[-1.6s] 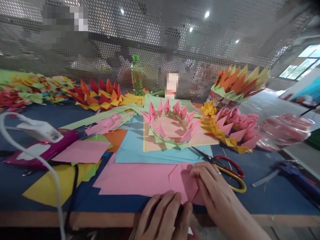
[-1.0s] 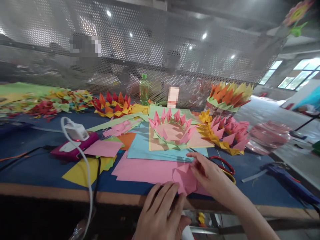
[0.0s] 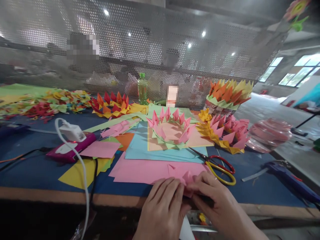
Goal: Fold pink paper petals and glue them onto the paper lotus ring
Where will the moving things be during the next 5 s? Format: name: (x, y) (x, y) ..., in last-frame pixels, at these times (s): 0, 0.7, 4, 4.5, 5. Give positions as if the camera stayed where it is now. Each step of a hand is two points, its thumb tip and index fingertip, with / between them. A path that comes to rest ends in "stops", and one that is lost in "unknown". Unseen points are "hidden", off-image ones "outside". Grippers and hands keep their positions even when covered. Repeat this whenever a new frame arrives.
left hand: (185, 204)/(185, 187) (181, 187)/(186, 190) unknown
right hand: (194, 192)/(185, 190) (201, 196)/(192, 189) unknown

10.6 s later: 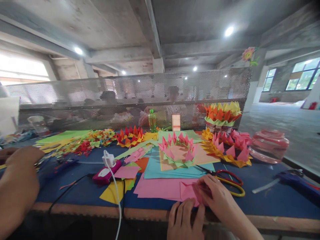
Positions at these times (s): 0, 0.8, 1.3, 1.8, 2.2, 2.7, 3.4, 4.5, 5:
right hand: (201, 187)/(198, 189) (201, 188)/(198, 189) (201, 188)/(199, 190) (201, 188)/(198, 190) (202, 188)/(199, 190) (200, 188)/(199, 190) (200, 189)/(198, 189) (200, 190)/(199, 190) (206, 191)/(205, 190)

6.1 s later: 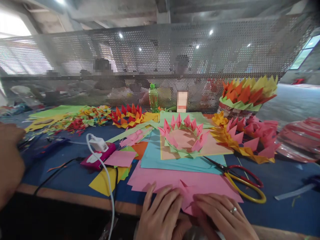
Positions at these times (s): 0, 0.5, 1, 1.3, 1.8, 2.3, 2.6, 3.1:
folded pink paper petal: (190, 198) (193, 195) (196, 193) (196, 193) (194, 192) (192, 191) (190, 188) (189, 185)
left hand: (184, 215)/(184, 197) (183, 208)/(187, 192) (188, 211)/(190, 197) (187, 208)/(192, 200) (187, 209)/(192, 201) (184, 210)/(190, 201) (184, 210)/(190, 200) (186, 209)/(191, 199)
right hand: (203, 216)/(194, 202) (216, 211)/(201, 201) (220, 205)/(205, 196) (221, 204)/(207, 193) (200, 212)/(195, 201) (200, 208)/(193, 202) (201, 199)/(194, 197) (203, 197)/(194, 197)

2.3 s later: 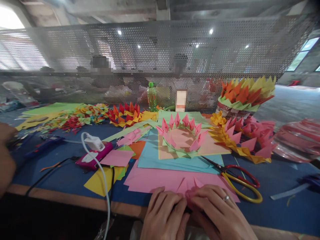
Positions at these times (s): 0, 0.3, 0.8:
folded pink paper petal: (189, 191) (187, 188) (186, 185)
right hand: (197, 208)/(191, 202) (198, 200)/(192, 197) (200, 198)/(191, 197)

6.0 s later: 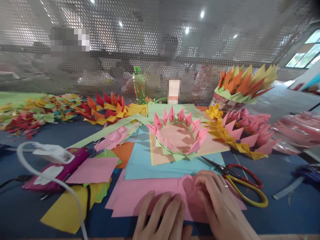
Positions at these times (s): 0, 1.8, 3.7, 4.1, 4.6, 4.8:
folded pink paper petal: (190, 194) (186, 215) (188, 226) (185, 223) (185, 227) (186, 235)
right hand: (204, 191)/(197, 190) outside outside outside outside outside

